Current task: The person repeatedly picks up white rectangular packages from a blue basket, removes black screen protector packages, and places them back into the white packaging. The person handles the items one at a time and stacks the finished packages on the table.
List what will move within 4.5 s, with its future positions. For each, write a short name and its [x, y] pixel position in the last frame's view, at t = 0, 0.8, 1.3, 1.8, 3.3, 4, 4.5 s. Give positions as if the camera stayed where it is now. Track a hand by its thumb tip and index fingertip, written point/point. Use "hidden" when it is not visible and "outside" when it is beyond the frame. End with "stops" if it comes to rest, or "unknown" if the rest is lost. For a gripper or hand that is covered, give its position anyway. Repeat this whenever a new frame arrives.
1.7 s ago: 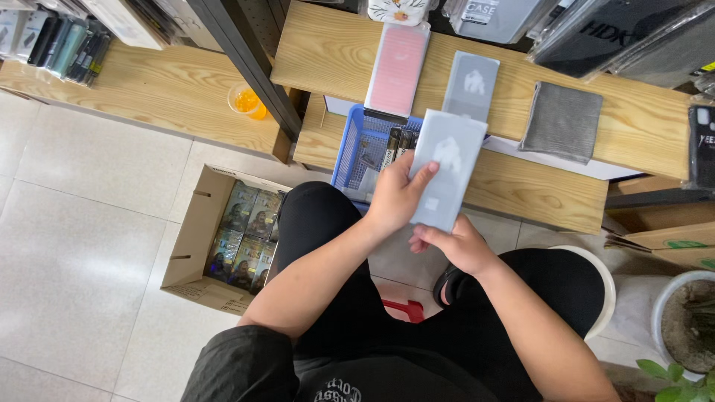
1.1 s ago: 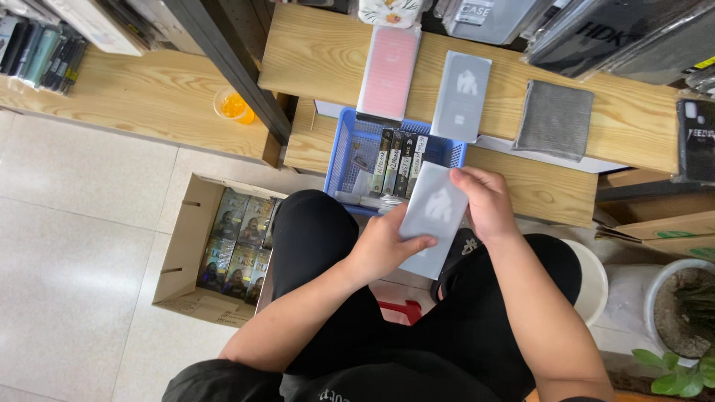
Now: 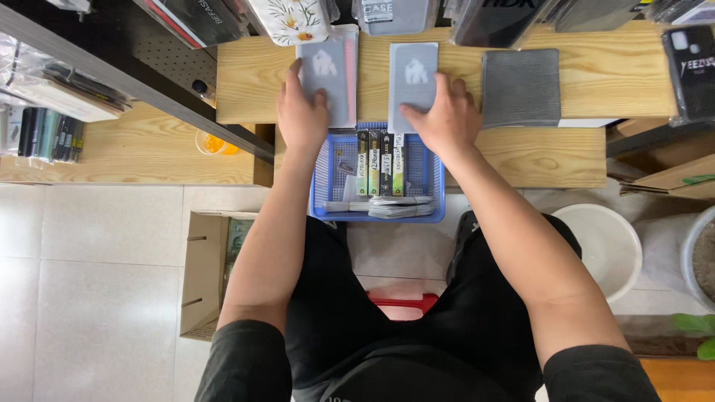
white paper sleeve: [412, 86] [409, 112] [388, 184] [397, 192] [425, 228] [377, 210] [368, 199]
black gorilla-print screen protector: hidden hidden hidden [398, 127] [502, 128] [408, 208] [400, 196]
left hand: [318, 95]/[300, 62] [360, 102]/[321, 73] [350, 148]/[417, 110] [369, 174]/[446, 180] [418, 200]/[474, 209] [382, 156]/[443, 176] [371, 152]/[424, 158]
right hand: [402, 106]/[435, 80] [422, 123]/[424, 121] [391, 228]/[396, 248] [401, 229]/[399, 223] [589, 66]/[530, 57] [455, 153]/[428, 114] [413, 190]/[402, 136]

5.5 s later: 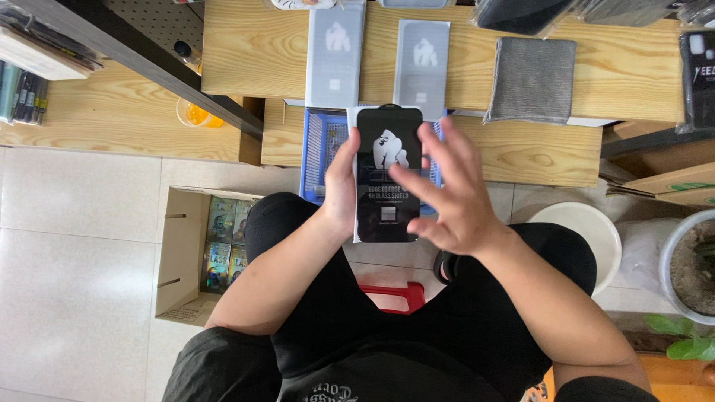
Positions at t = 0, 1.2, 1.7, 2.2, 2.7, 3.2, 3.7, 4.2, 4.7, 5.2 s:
white paper sleeve: [355, 176] [338, 164] [350, 174] [368, 187] [354, 172] [377, 191] [354, 171] [377, 199] [386, 197] [370, 183]
black gorilla-print screen protector: [389, 174] [371, 162] [385, 175] [400, 194] [388, 169] [406, 198] [385, 167] [402, 201] [412, 202] [402, 184]
left hand: [356, 121]/[417, 136] [334, 110]/[398, 117] [352, 124]/[412, 138] [377, 144]/[435, 151] [347, 115]/[413, 129] [389, 141]/[443, 163] [346, 125]/[412, 131] [388, 147]/[438, 150] [398, 154]/[443, 176] [372, 143]/[432, 149]
right hand: [409, 235]/[390, 172] [369, 295]/[342, 239] [408, 240]/[380, 195] [466, 168]/[447, 114] [372, 278]/[345, 234] [430, 204]/[414, 140] [379, 282]/[347, 231] [415, 225]/[386, 166] [430, 196]/[420, 132] [441, 180]/[439, 114]

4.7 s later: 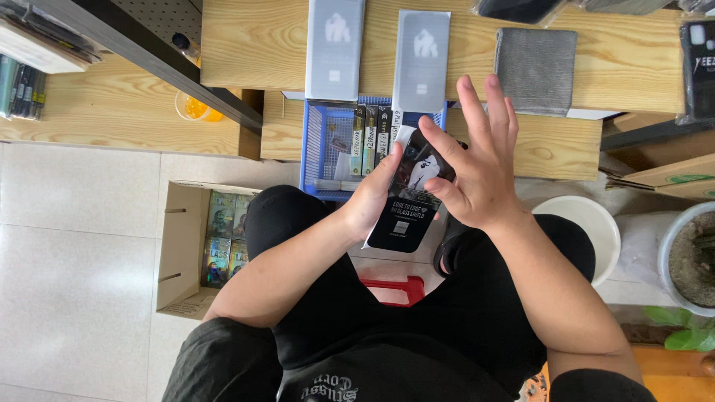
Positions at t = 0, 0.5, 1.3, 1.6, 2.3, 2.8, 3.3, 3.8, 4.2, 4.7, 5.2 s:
white paper sleeve: [387, 188] [371, 173] [337, 151] [322, 141] [324, 147] [309, 152] [320, 156] [343, 151] [388, 170] [405, 157] [380, 140]
black gorilla-print screen protector: [413, 192] [403, 173] [372, 148] [359, 139] [352, 131] [334, 128] [345, 133] [372, 143] [412, 184] [420, 166] [468, 153]
left hand: [398, 144]/[444, 166] [372, 133]/[433, 139] [335, 96]/[392, 97] [307, 102]/[384, 97] [285, 90]/[361, 72] [266, 89]/[348, 68] [277, 88]/[359, 73] [338, 106]/[370, 87] [408, 173]/[413, 107] [442, 190]/[406, 105] [372, 135]/[390, 127]
right hand: [431, 185]/[421, 121] [442, 169]/[440, 103] [416, 206]/[403, 136] [411, 219]/[393, 151] [380, 260]/[357, 204] [408, 235]/[389, 175] [396, 250]/[381, 192] [397, 280]/[366, 221] [428, 227]/[402, 168] [422, 178]/[435, 105] [513, 121]/[441, 111]

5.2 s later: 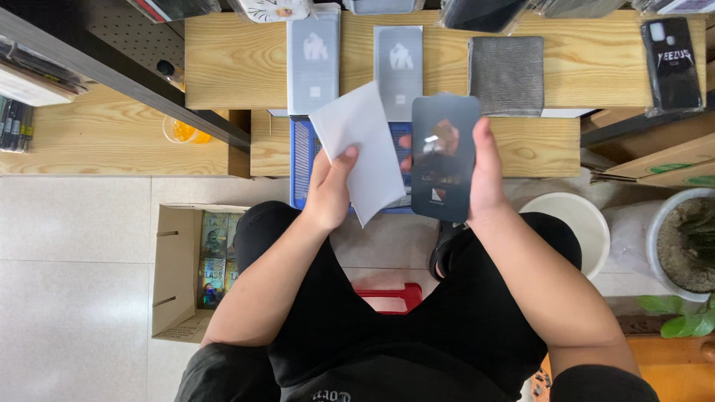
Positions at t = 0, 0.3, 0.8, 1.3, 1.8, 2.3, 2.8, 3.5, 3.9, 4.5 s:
white paper sleeve: [360, 151] [359, 148] [374, 152] [376, 161] [378, 166] [388, 155] [401, 158] [391, 188] [381, 177] [379, 150]
black gorilla-print screen protector: [444, 157] [472, 154] [469, 155] [466, 156] [469, 160] [500, 128] [470, 131] [397, 140] hidden hidden
left hand: [352, 146]/[369, 138] [351, 139]/[363, 135] [371, 146]/[369, 139] [372, 140]/[372, 150] [381, 144]/[371, 152] [384, 157]/[384, 154] [389, 165]/[397, 156] [399, 162]/[399, 163] [375, 144]/[373, 144] [347, 134]/[355, 151]
right hand: [482, 125]/[416, 120] [537, 127]/[441, 129] [533, 133]/[446, 133] [527, 120]/[436, 125] [527, 123]/[454, 137] [575, 119]/[555, 65] [497, 131]/[525, 88] [402, 168]/[408, 138] [387, 184]/[385, 172] [361, 213]/[357, 219]

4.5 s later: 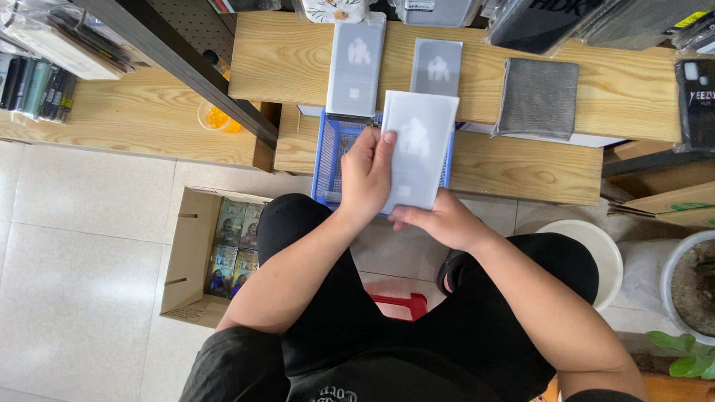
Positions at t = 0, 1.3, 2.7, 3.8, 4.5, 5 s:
white paper sleeve: [416, 152] [394, 176] [354, 68] stops
white paper sleeve: [437, 69] [437, 69] [435, 83] [418, 139] [414, 173] [412, 173]
left hand: [386, 134]/[391, 151] [368, 118]/[382, 140] [346, 84]/[337, 63] [389, 98]/[407, 90] [386, 136]/[452, 158] [386, 140]/[450, 164]
right hand: [391, 211]/[386, 216] [394, 201]/[389, 207] [427, 114]/[466, 107] [430, 177]/[426, 178] [401, 213]/[401, 217] [406, 218]/[402, 218]

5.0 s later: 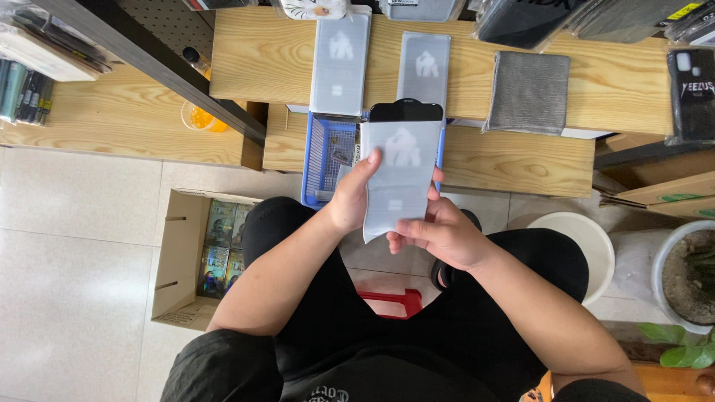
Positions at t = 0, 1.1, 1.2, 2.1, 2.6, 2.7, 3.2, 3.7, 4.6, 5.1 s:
white paper sleeve: [399, 179] [417, 219] [433, 243] [414, 284] [391, 270] [385, 228] [375, 216] [355, 196] [370, 208] [371, 210]
black gorilla-print screen protector: [406, 112] [434, 145] [456, 175] [440, 214] [418, 232] [417, 226] [409, 210] [388, 189] [402, 202] [403, 207]
left hand: [371, 145]/[438, 168] [397, 176]/[463, 205] [416, 208]/[476, 231] [410, 193]/[472, 231] [403, 177]/[460, 208] [398, 169]/[455, 195] [378, 160]/[437, 176] [354, 141]/[412, 148] [377, 152]/[433, 166] [381, 160]/[437, 173]
right hand: [395, 223]/[391, 223] [477, 182]/[442, 139] [487, 186]/[435, 136] [508, 146]/[453, 137] [466, 165]/[420, 161] [477, 168]/[431, 148] [446, 212]/[433, 141] [396, 271]/[371, 209] [423, 248]/[394, 196] [441, 225]/[431, 156]

